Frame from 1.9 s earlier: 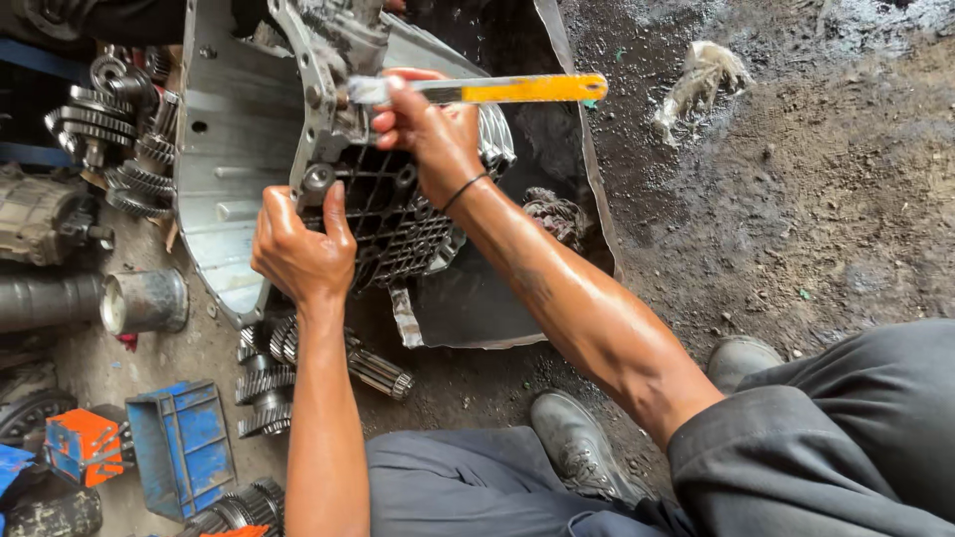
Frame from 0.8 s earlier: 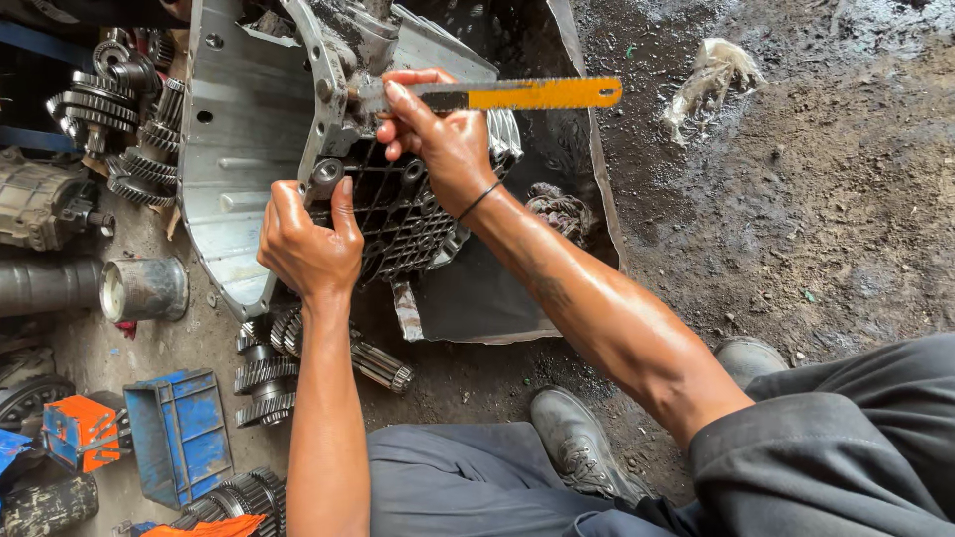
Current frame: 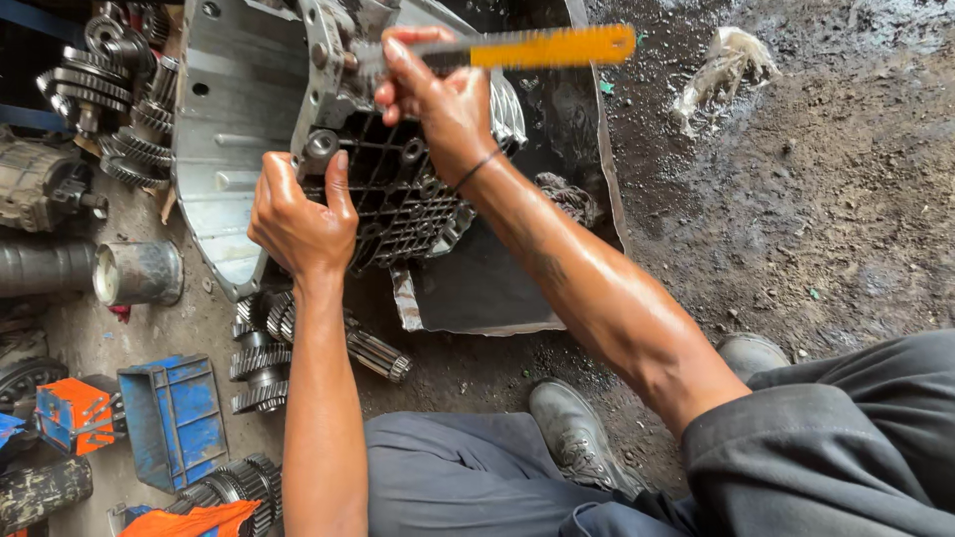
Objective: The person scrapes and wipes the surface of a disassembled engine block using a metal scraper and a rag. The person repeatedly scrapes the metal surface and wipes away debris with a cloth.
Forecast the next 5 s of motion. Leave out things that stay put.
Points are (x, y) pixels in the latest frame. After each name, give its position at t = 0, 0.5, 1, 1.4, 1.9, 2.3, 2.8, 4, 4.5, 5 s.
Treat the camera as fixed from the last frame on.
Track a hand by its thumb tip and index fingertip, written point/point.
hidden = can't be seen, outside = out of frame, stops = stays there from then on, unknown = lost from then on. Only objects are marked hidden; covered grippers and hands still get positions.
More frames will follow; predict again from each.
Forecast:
yellow hacksaw blade scraper: (492, 51) (490, 32) (502, 109) (489, 112) (503, 125) (505, 107) (492, 134) (495, 121) (490, 108) (488, 106)
right hand: (402, 45)/(397, 37) (397, 50)/(398, 43) (409, 81)/(412, 73) (401, 72)/(397, 65) (404, 86)/(408, 77) (402, 76)/(406, 67) (400, 86)/(405, 78) (391, 79)/(397, 70) (390, 88)/(393, 80) (389, 86)/(389, 77)

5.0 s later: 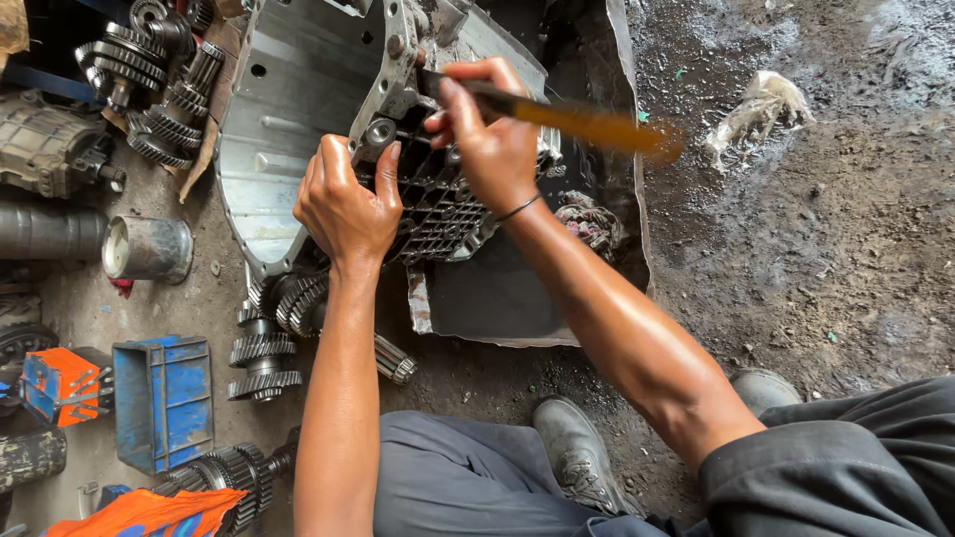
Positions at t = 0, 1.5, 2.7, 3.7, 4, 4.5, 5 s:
yellow hacksaw blade scraper: (543, 113) (456, 4) (506, 10) (485, 11) (473, 11) (474, 17) (506, 10)
right hand: (452, 85)/(452, 76) (426, 62)/(434, 61) (445, 71)/(457, 74) (435, 65)/(448, 55) (436, 67)/(449, 67) (431, 56)/(446, 46) (446, 66)/(458, 56)

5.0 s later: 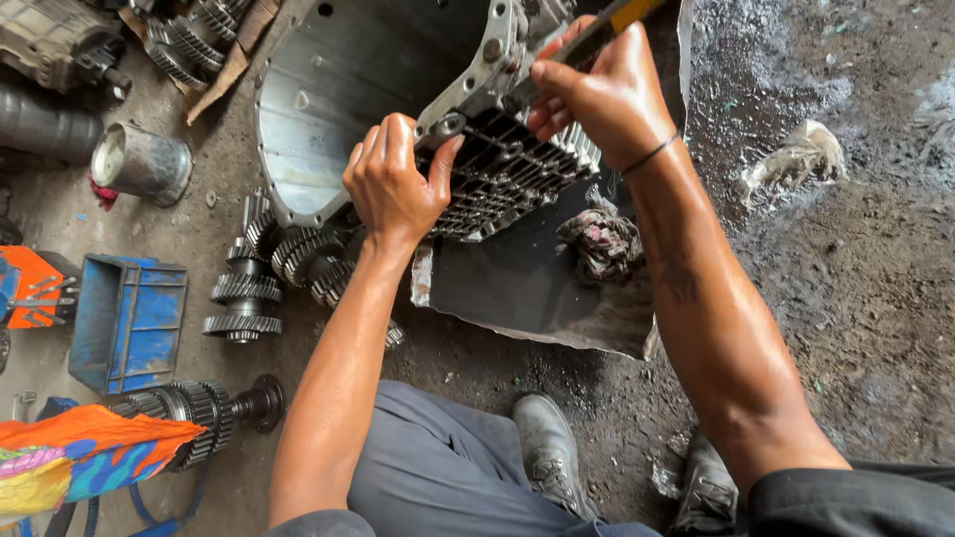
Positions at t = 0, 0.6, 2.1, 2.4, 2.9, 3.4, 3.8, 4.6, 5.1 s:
yellow hacksaw blade scraper: (618, 16) (576, 14) (595, 21) (616, 35) (620, 44) (595, 143) (595, 132) (612, 57) (610, 71)
ribbed aluminium gearbox housing: (451, 87) (435, 87) (399, 116) (426, 67) (469, 75) (450, 71) stops
left hand: (463, 132)/(415, 138) (460, 127)/(413, 132) (454, 131)/(411, 125) (450, 113)/(404, 106) (453, 114)/(400, 122) (433, 111)/(378, 120) (435, 115)/(378, 124) (428, 109)/(373, 118) (426, 110)/(367, 115)
right hand: (539, 56)/(553, 49) (528, 47)/(537, 55) (523, 55)/(535, 53) (536, 63)/(540, 60) (525, 64)/(521, 48) (508, 95)/(513, 71) (514, 91)/(506, 69) (515, 66)/(499, 55) (517, 64)/(502, 51)

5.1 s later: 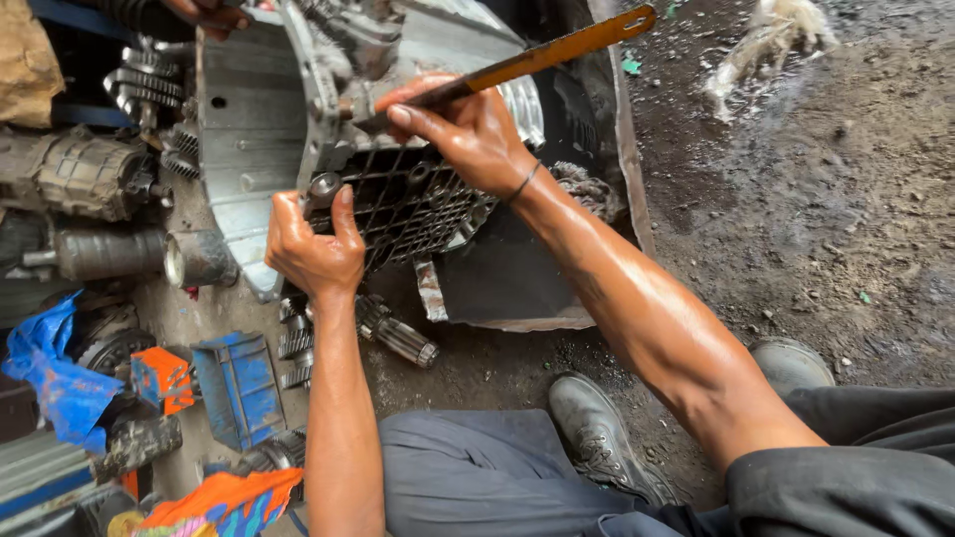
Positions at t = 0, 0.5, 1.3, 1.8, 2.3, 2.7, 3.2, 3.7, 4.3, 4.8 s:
yellow hacksaw blade scraper: (495, 75) (492, 98) (479, 101) (477, 131) (475, 124) (473, 125) (484, 70) (492, 79) (473, 69) (475, 67)
right hand: (393, 117)/(380, 110) (399, 119)/(384, 106) (380, 116)/(369, 104) (388, 126)/(375, 109) (392, 125)/(375, 111) (388, 119)/(374, 107) (387, 101)/(372, 90) (395, 104)/(381, 93) (373, 113)/(362, 105) (369, 109)/(359, 101)

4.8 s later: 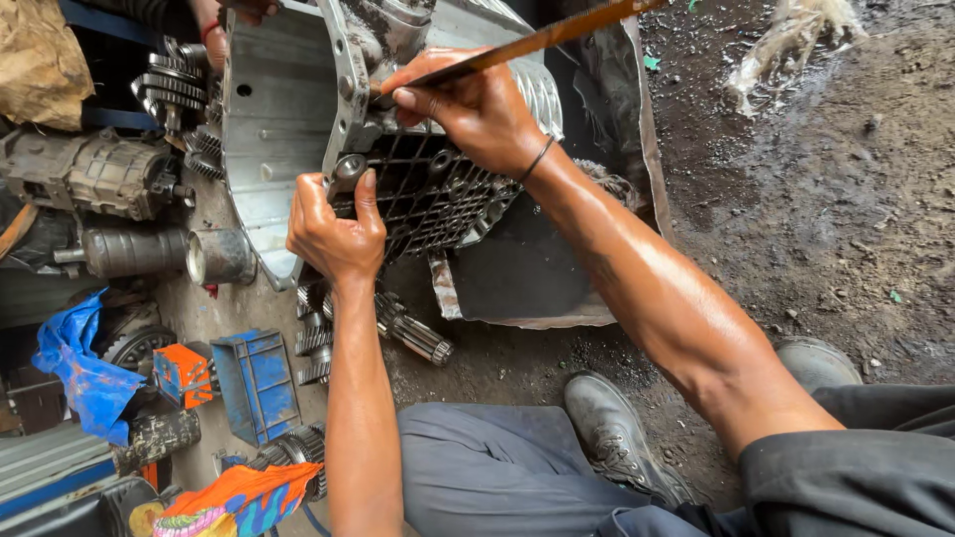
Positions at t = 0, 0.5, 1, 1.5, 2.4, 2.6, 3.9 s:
yellow hacksaw blade scraper: (504, 52) (500, 46) (507, 51) (459, 21) (494, 54) (500, 64) (483, 35)
right hand: (398, 94)/(388, 87) (392, 102)/(384, 94) (397, 97)/(386, 87) (409, 91)/(402, 84) (403, 108)/(395, 105) (403, 93)/(393, 88) (403, 107)/(397, 100)

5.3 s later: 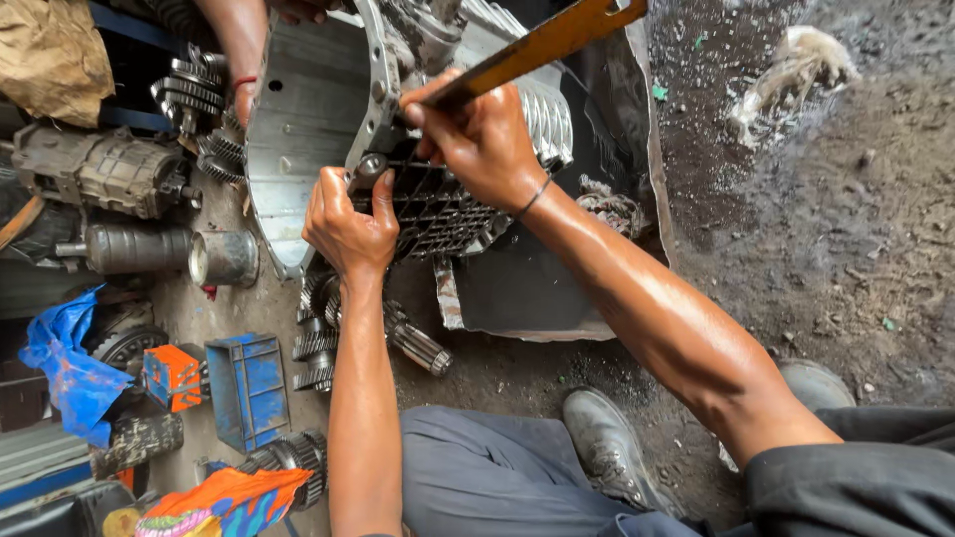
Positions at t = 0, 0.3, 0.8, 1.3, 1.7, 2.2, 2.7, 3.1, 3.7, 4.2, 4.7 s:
yellow hacksaw blade scraper: (510, 61) (540, 57) (528, 95) (525, 127) (513, 142) (514, 133) (549, 121) (555, 98) (533, 62) (461, 47) (489, 35)
left hand: (392, 170)/(352, 185) (389, 173)/(350, 187) (393, 163)/(356, 181) (396, 158)/(360, 179) (399, 157)/(361, 174) (398, 155)/(360, 174) (406, 151)/(359, 166) (400, 151)/(358, 169) (395, 152)/(352, 167) (396, 150)/(355, 170) (401, 157)/(357, 173)
right hand: (414, 117)/(409, 112) (422, 107)/(417, 98) (444, 96)/(435, 91) (444, 111)/(437, 102) (455, 112)/(450, 101) (446, 103)/(435, 95) (481, 101)/(471, 92) (474, 91)/(466, 87) (457, 77)/(446, 67) (415, 63)/(419, 65) (453, 77)/(458, 65)

